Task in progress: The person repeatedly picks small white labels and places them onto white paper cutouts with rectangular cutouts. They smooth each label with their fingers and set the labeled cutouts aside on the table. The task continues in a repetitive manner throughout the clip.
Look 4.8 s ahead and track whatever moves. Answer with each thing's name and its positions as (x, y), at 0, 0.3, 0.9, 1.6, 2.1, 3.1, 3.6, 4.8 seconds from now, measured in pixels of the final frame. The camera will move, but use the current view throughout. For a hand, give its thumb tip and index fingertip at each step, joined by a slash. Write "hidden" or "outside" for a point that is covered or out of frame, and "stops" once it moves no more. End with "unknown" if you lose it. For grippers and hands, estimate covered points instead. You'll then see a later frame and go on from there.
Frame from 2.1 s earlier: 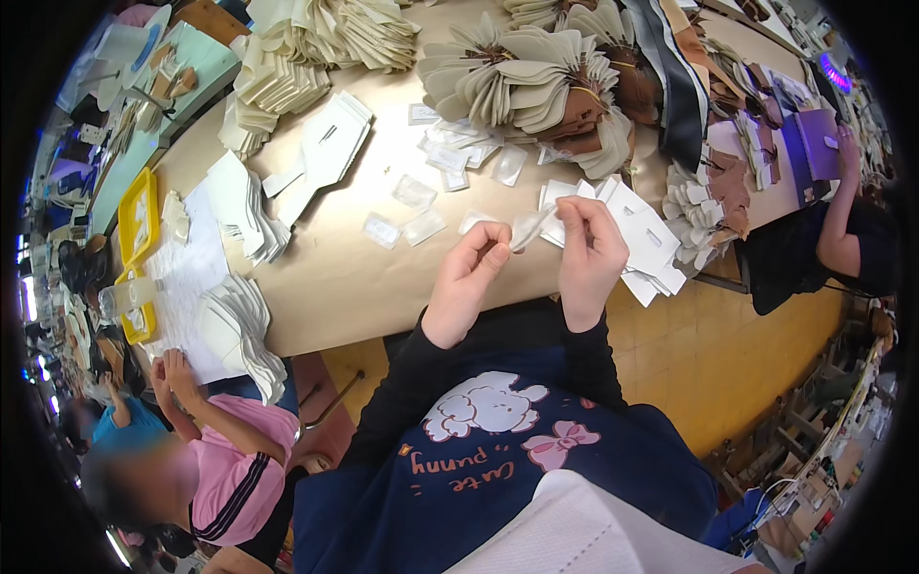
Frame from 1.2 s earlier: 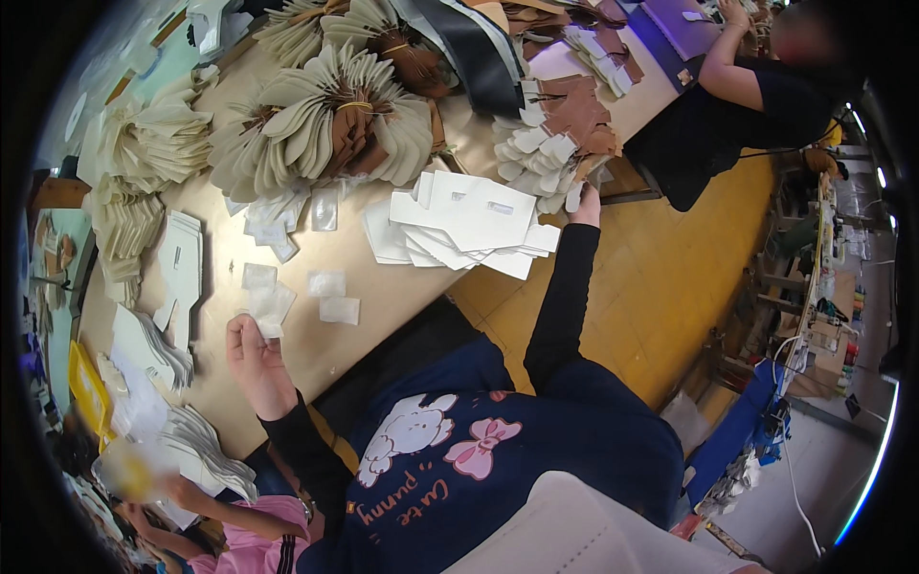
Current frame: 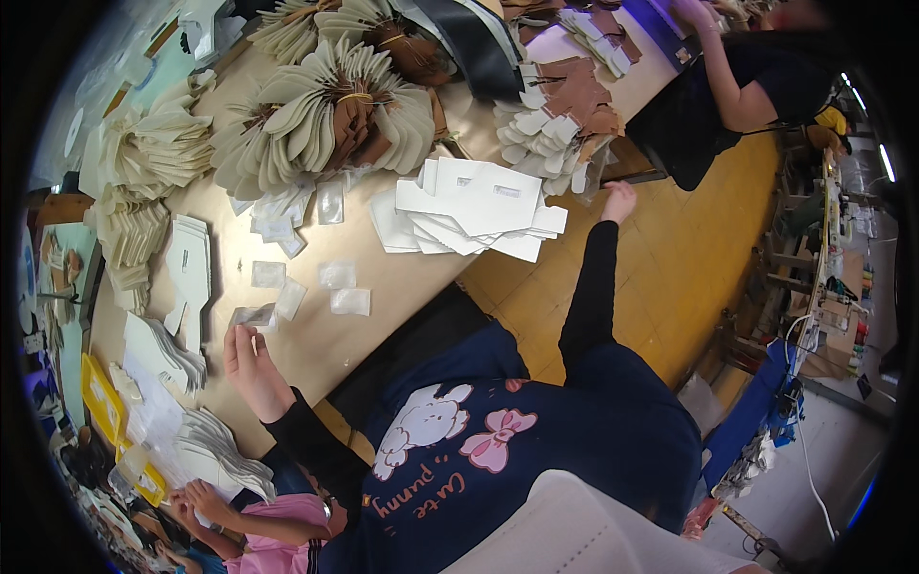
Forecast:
small white label: (256, 316) (256, 314) (259, 306) (282, 305) (329, 320) (342, 328) stops
clear plastic bag: (592, 181) (596, 171) (604, 198) hidden hidden hidden hidden hidden
white slotted cutout: (188, 267) (188, 267) (188, 267) (188, 267) (188, 267) (188, 267) (196, 257) (359, 351)
left hand: (237, 333)/(236, 321) (239, 332)/(238, 320) (245, 329)/(244, 317) (271, 308)/(264, 292) (319, 319)/(274, 290) (331, 322)/(321, 317) (208, 271)/(186, 281) (345, 349)/(331, 341)
right hand: (612, 187)/(610, 180) (580, 193)/(585, 183) (633, 192)/(646, 174) (631, 149)/(634, 136) (346, 312)/(331, 294) (369, 267)/(353, 252) (391, 306)/(379, 300) (385, 320)/(394, 317)

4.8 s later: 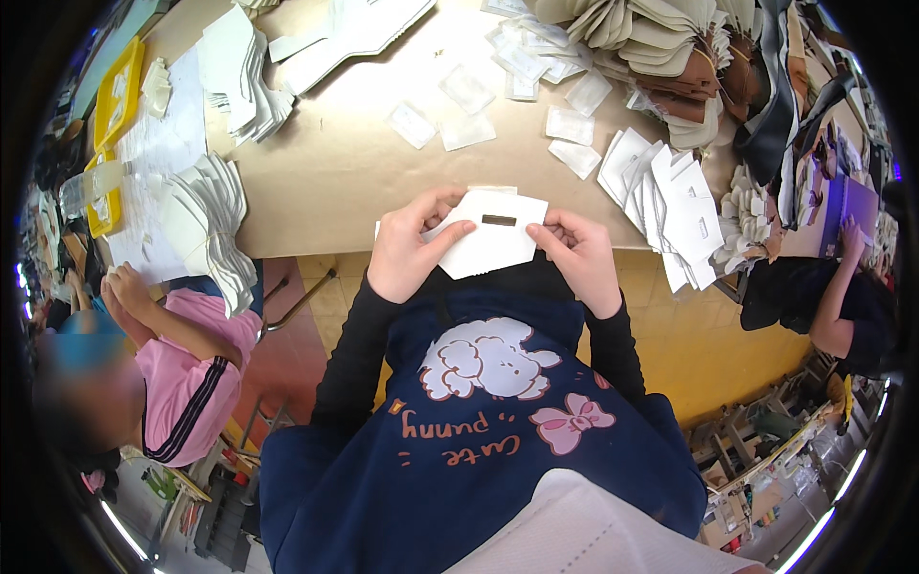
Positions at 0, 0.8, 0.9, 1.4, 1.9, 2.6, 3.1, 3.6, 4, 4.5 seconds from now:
white slotted cutout: (488, 237) (487, 265) (488, 256) (483, 266) (494, 265) (478, 270) (471, 251) (485, 220) stops
left hand: (470, 222)/(459, 201) (469, 258)/(467, 245) (466, 251)/(463, 244) (458, 257)/(458, 249) (476, 261)/(471, 255) (465, 259)/(460, 250) (450, 242)/(435, 207) (467, 216)/(456, 198) stops
right hand: (528, 228)/(532, 231) (517, 220)/(497, 210) (516, 217)/(495, 198) (526, 241)/(501, 218) (707, 436)/(708, 442) (738, 508)/(760, 525) (646, 226)/(663, 173) (523, 220)/(534, 225) stops

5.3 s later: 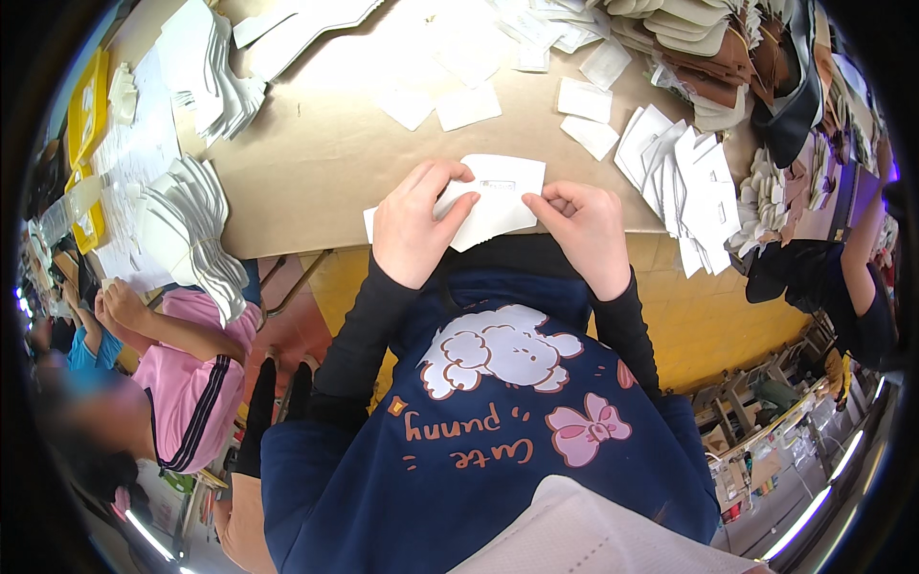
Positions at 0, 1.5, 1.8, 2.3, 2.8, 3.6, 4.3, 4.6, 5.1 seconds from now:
small white label: (498, 184) (498, 184) (498, 184) (498, 184) (498, 184) (502, 210) (730, 208) stops
white slotted cutout: (491, 201) (490, 199) (489, 200) (489, 200) (485, 200) (489, 218) (720, 214) stops
white slotted cutout: (316, 11) (316, 11) (316, 11) (316, 11) (316, 11) (316, 11) outside outside (481, 183)
left hand: (471, 194)/(463, 179) (472, 193)/(465, 178) (467, 194)/(466, 173) (485, 197)/(469, 157) (477, 197)/(456, 148) (472, 216)/(466, 185) (344, 2)/outside (376, 2)/outside (421, 159)/(440, 146)
right hand: (530, 198)/(542, 208) (526, 195)/(546, 205) (527, 193)/(529, 185) (515, 198)/(510, 178) (523, 231)/(504, 200) (525, 219)/(545, 164) (742, 236)/(767, 226) (720, 230)/(742, 216) (550, 218)/(562, 176)

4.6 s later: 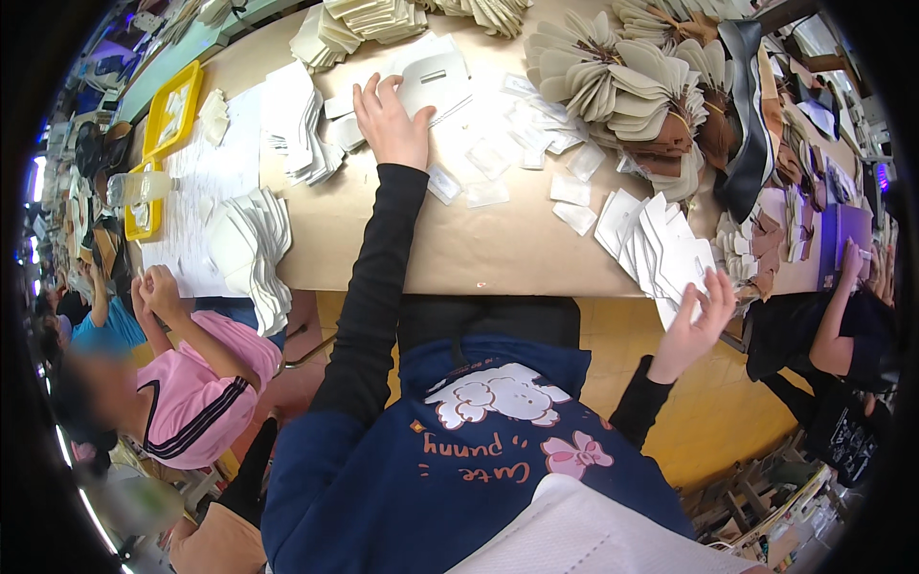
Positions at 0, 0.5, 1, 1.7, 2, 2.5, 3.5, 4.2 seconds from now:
white slotted cutout: (425, 83) (487, 233) (499, 320) (525, 289) (525, 318) (512, 343) (508, 272) (505, 265)
white slotted cutout: hidden hidden (494, 212) (386, 93) stops
small white label: (442, 184) (442, 184) (442, 184) (436, 194) (508, 245) (521, 245) hidden (511, 247)
left hand: (428, 108)/(400, 84) (452, 222)/(465, 213) (453, 218)/(466, 202) (424, 200)/(422, 185) (494, 242)/(494, 228) (501, 259)/(523, 237) (487, 270)/(475, 233) (486, 263)/(480, 254)
right hand: (691, 286)/(708, 269) (541, 274)/(548, 239) (518, 354)/(506, 358) (557, 301)/(550, 288) (552, 329)/(543, 317) (539, 339)/(532, 332) (541, 264)/(539, 242) (538, 262)/(536, 244)

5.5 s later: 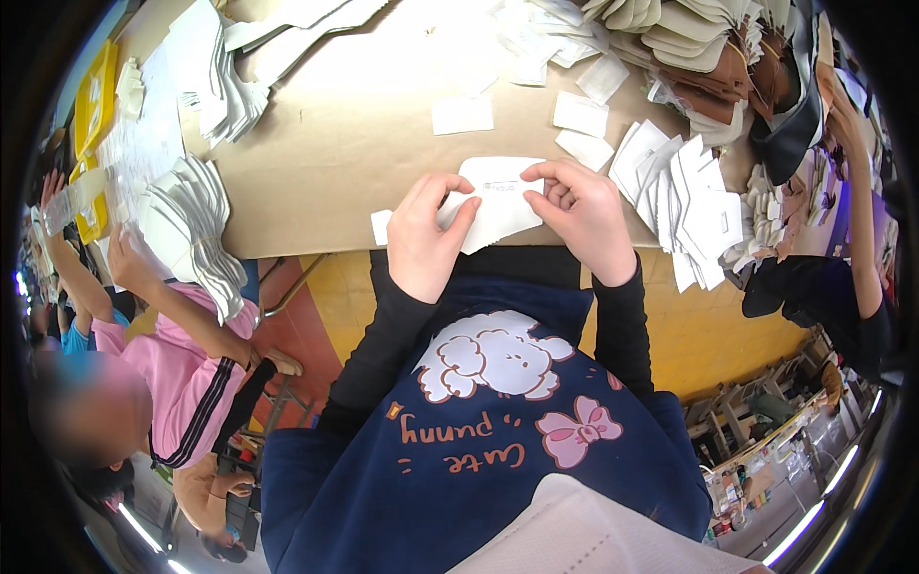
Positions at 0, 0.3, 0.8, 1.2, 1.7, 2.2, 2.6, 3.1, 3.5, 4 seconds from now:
left hand: (474, 201)/(461, 191) (473, 200)/(462, 190) (471, 198)/(461, 188) (471, 198)/(462, 189) (472, 195)/(465, 184) (471, 198)/(464, 184) (480, 198)/(470, 179) (479, 205)/(475, 176) (472, 198)/(448, 176) (461, 188)/(441, 193)
right hand: (532, 197)/(529, 177) (533, 197)/(530, 177) (532, 197)/(528, 177) (533, 196)/(529, 177) (533, 196)/(528, 178) (532, 197)/(529, 178) (519, 207)/(511, 175) (527, 217)/(514, 179) (529, 213)/(511, 185) (528, 214)/(514, 190)

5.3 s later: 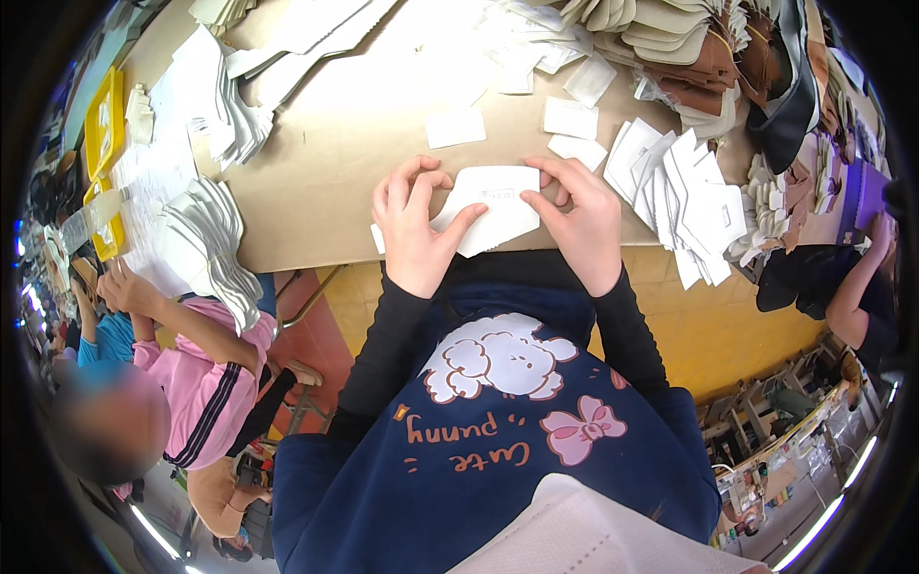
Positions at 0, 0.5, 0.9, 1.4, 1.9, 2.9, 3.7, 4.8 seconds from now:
white slotted cutout: (491, 210) (490, 209) (484, 206) (484, 205) (492, 205) (491, 237) (719, 239) (719, 239)
white slotted cutout: (314, 23) (314, 23) (314, 23) (314, 23) (314, 23) (314, 23) (326, 10) (496, 234)
small white label: (498, 192) (496, 192) (493, 192) (493, 192) (493, 192) (500, 227) (730, 240) (730, 240)
small white label: (455, 126) (455, 126) (455, 126) (455, 126) (455, 126) (455, 126) (455, 126) (422, 146)
left hand: (473, 205)/(449, 185) (464, 195)/(449, 198) (460, 193)/(446, 197) (473, 209)/(467, 185) (476, 207)/(470, 185) (484, 232)/(449, 166) (310, 16)/outside (441, 152)/(427, 128)
right hand: (530, 196)/(532, 162) (526, 192)/(526, 161) (522, 194)/(511, 178) (513, 199)/(510, 176) (514, 202)/(512, 174) (511, 248)/(518, 173) (749, 258)/(774, 244) (537, 234)/(540, 225)

